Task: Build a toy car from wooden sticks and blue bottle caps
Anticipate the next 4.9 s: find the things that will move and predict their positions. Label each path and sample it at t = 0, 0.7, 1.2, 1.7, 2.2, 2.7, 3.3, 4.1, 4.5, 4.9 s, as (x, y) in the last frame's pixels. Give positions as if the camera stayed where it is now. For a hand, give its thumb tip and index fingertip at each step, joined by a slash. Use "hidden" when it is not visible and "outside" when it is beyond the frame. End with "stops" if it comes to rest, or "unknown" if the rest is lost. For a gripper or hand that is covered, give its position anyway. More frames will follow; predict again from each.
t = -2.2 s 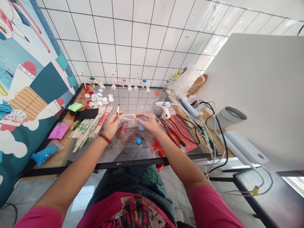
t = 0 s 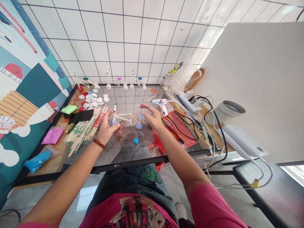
right hand: (142, 113)/(140, 106) (137, 130)/(138, 110) (139, 131)/(137, 110) (139, 130)/(139, 109) (140, 131)/(139, 110) (139, 130)/(139, 109) (136, 121)/(135, 117) (135, 120)/(134, 118) (136, 120)/(134, 119) (135, 121)/(137, 120)

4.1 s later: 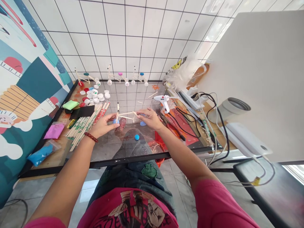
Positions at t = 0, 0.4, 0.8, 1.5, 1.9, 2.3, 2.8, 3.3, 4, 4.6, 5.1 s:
left hand: (120, 125)/(119, 114) (121, 125)/(119, 115) (122, 124)/(118, 111) (125, 115)/(123, 114) (125, 114)/(123, 114) (125, 114)/(123, 113) (121, 120)/(115, 108) (118, 119)/(116, 112) (121, 124)/(118, 113) (120, 123)/(116, 111) (119, 123)/(118, 112)

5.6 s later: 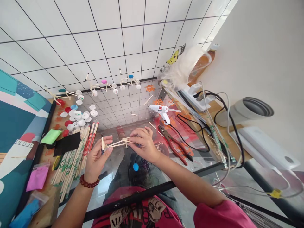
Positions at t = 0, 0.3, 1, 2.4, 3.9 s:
left hand: (111, 147)/(112, 143) (113, 147)/(114, 147) (116, 145)/(116, 148) (112, 145)/(111, 146) (109, 142)/(110, 143)

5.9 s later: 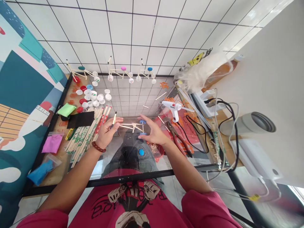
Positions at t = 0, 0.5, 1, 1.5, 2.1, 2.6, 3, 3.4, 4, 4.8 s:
left hand: (119, 123)/(123, 122) (123, 130)/(121, 118) (119, 134)/(119, 119) (121, 134)/(120, 122) (120, 134)/(119, 122) (119, 136)/(118, 123) (125, 132)/(123, 120) (127, 129)/(127, 129) (128, 129)/(129, 130) (132, 128)/(133, 131)
right hand: (138, 137)/(139, 115) (139, 140)/(139, 115) (144, 136)/(144, 112) (142, 136)/(143, 110) (142, 135)/(142, 112) (142, 136)/(141, 113) (139, 135)/(140, 115) (138, 133)/(141, 124) (136, 129)/(137, 129) (138, 127)/(136, 128)

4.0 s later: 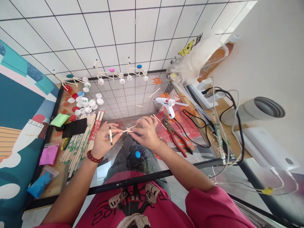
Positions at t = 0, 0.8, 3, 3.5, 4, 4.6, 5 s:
right hand: (130, 132)/(131, 131) (132, 129)/(130, 130) (140, 126)/(140, 119) (134, 131)/(136, 122) (135, 129)/(136, 125) (134, 126)/(135, 125) (131, 128)/(130, 128)

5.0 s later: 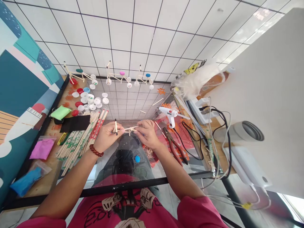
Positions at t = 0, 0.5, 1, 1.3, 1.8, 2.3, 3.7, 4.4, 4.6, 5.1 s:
right hand: (134, 131)/(133, 131) (134, 133)/(131, 132) (135, 132)/(133, 131) (134, 130)/(134, 130) (134, 130)/(133, 129) (134, 130)/(133, 130) (131, 132)/(130, 133) (131, 132)/(131, 133) (131, 131)/(132, 132) (132, 131)/(135, 118)

